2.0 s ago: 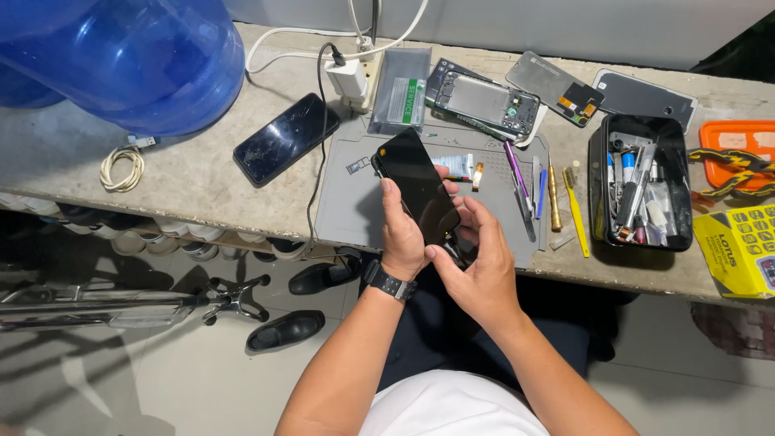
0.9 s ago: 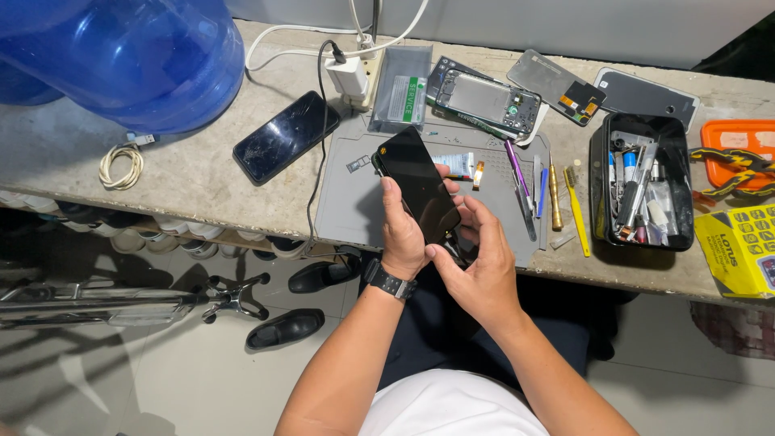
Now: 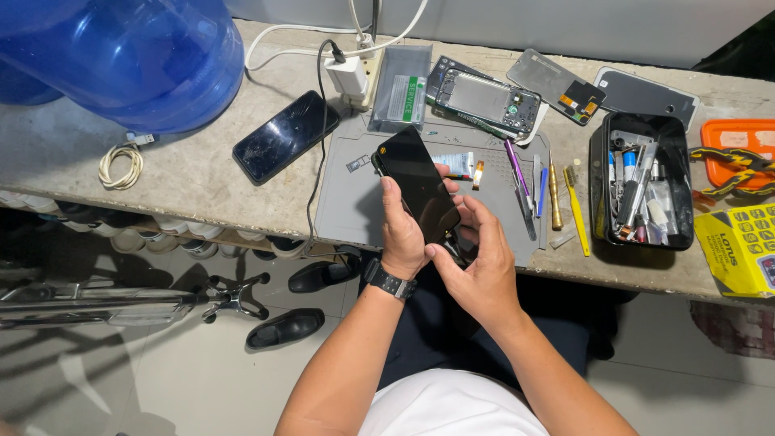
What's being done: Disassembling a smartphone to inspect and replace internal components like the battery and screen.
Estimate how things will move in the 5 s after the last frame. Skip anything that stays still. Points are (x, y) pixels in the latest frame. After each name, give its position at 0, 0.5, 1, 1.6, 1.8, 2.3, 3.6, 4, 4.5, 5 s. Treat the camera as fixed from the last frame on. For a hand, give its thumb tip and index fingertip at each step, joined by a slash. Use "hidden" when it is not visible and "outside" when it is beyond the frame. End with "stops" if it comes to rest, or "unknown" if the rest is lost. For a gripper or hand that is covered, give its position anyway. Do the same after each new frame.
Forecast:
left hand: (382, 177)/(445, 167) (381, 175)/(445, 166) (381, 176)/(444, 167) (383, 173)/(446, 163) (384, 172)/(446, 164) (386, 174)/(438, 164) (368, 176)/(422, 163) (364, 171)/(428, 157) (368, 180)/(435, 164) (369, 181)/(446, 163)
right hand: (428, 246)/(470, 194) (427, 246)/(470, 195) (428, 246)/(470, 195) (431, 242)/(473, 194) (433, 243)/(472, 194) (438, 241)/(477, 195) (450, 238)/(453, 235) (453, 237)/(448, 239) (455, 236)/(443, 246) (457, 237)/(449, 251)

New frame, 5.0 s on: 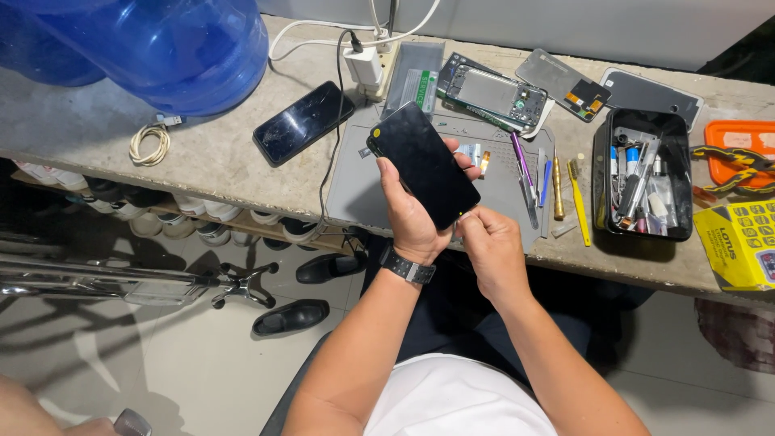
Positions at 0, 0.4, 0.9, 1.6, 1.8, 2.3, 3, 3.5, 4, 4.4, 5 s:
black phone screen panel with yellow sticker: (424, 165) (400, 159) (384, 162) (409, 176) (421, 177) (453, 173) (453, 167) (444, 164) (443, 165) (445, 164) (451, 165)
open phone body with battery and orange flex cable: hidden hidden hidden hidden (401, 172) (432, 185) (434, 183) (427, 184) (423, 182) (425, 182) (430, 186)
left hand: (378, 158)/(451, 144) (359, 148)/(407, 127) (343, 149)/(393, 139) (375, 159)/(431, 159) (393, 157)/(441, 156) (405, 153)/(449, 151) (444, 158)/(461, 159) (432, 153)/(446, 154) (434, 158)/(442, 151) (434, 154)/(446, 147) (438, 154)/(456, 153)
right hand: (460, 217)/(451, 229) (464, 221)/(449, 223) (464, 275)/(437, 286) (416, 231)/(435, 195) (423, 234)/(442, 189) (469, 213)/(472, 189) (476, 210)/(476, 187) (492, 214)/(491, 203) (461, 222)/(458, 210) (469, 220)/(465, 210) (464, 230)/(459, 223)

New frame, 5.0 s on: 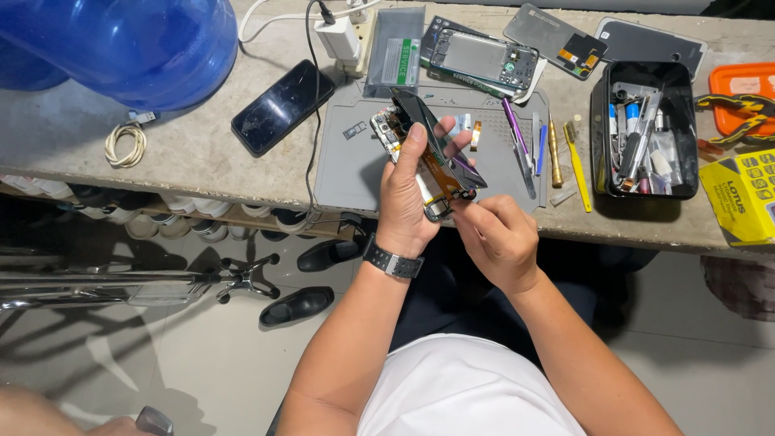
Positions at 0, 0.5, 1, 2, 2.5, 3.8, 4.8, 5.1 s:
black phone screen panel with yellow sticker: (438, 140) (437, 142) (440, 141) (429, 149) (426, 139) (454, 195) (452, 174) (452, 175)
open phone body with battery and orange flex cable: (418, 165) (418, 165) (421, 164) (407, 151) (407, 147) hidden hidden hidden
left hand: (424, 130)/(443, 127) (421, 127)/(440, 129) (425, 127)/(441, 130) (444, 145)/(434, 125) (448, 145)/(428, 120) (470, 166)/(484, 200) (442, 209)/(444, 152) (443, 209)/(448, 152)
right hand: (457, 208)/(452, 202) (463, 205)/(454, 208) (459, 205)/(451, 202) (447, 191)/(458, 157) (445, 185)/(455, 155) (487, 147)/(479, 130) (482, 156)/(488, 141) (482, 158)/(488, 145)

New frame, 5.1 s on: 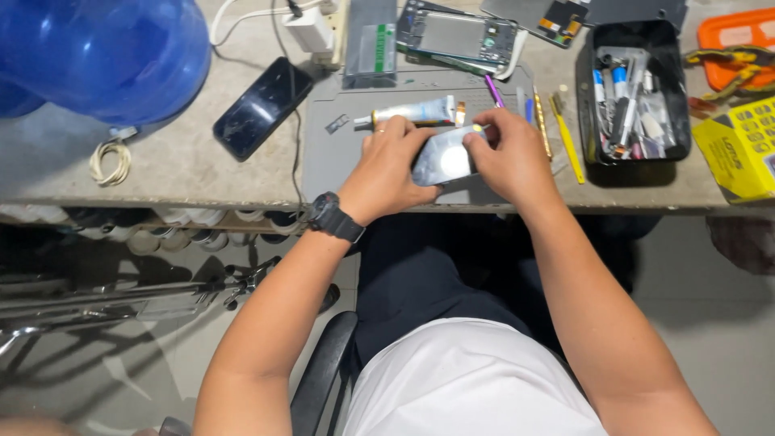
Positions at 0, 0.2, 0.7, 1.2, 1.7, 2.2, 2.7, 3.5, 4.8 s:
black phone screen panel with yellow sticker: (441, 157) (441, 153) (424, 150) (415, 148) stops
left hand: (434, 194)/(434, 134) (433, 192)/(429, 135) (416, 188)/(400, 135) (413, 187)/(393, 135) stops
right hand: (469, 137)/(475, 123) (467, 134)/(472, 117) (498, 149)/(482, 144) (478, 170)/(462, 162) (476, 171)/(463, 160) (472, 161)/(457, 148) (444, 182)/(443, 149) (514, 139)/(506, 131) (515, 97)/(514, 89)

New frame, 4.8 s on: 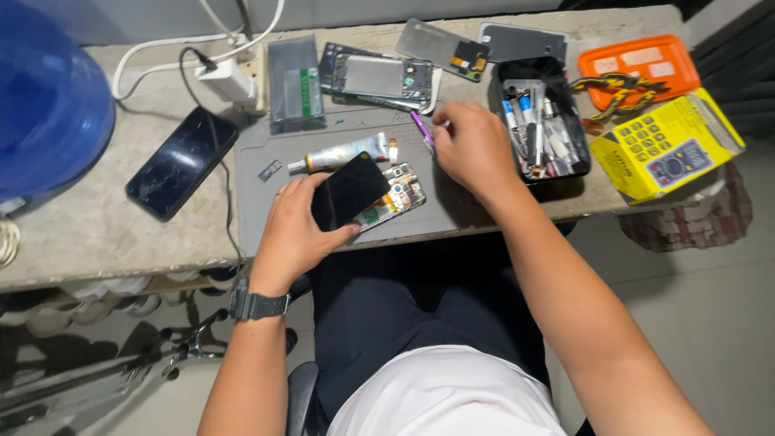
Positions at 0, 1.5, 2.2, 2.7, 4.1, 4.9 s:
right hand: (440, 130)/(438, 123) (400, 211)/(397, 208) (444, 136)/(436, 130) (444, 145)/(447, 132) (406, 210)/(394, 196) (404, 210)/(392, 195)

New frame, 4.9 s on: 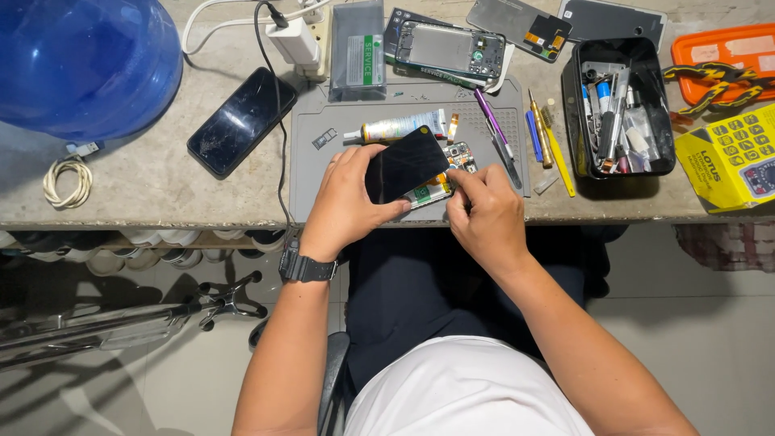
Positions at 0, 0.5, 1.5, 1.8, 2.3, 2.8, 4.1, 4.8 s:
black phone screen panel with yellow sticker: (404, 165) (406, 165) (391, 153) (356, 136) (374, 102) (508, 173) (681, 244) (471, 131)
metal tweezers: (505, 162) (505, 162) (477, 166) (479, 150) (489, 153) hidden (523, 166) (523, 166)
left hand: (405, 205)/(383, 148) (406, 206)/(383, 150) (400, 197)/(370, 141) (378, 145)/(352, 113) (360, 82)/(404, 85) (497, 152)/(545, 194) (666, 203)/(657, 288) (457, 107)/(498, 136)
right hand: (461, 192)/(450, 175) (462, 194)/(451, 176) (479, 175)/(478, 156) (490, 165)/(490, 159) (504, 161)/(502, 151) (538, 174)/(553, 132) (735, 240)/(755, 224) (612, 215)/(635, 174)

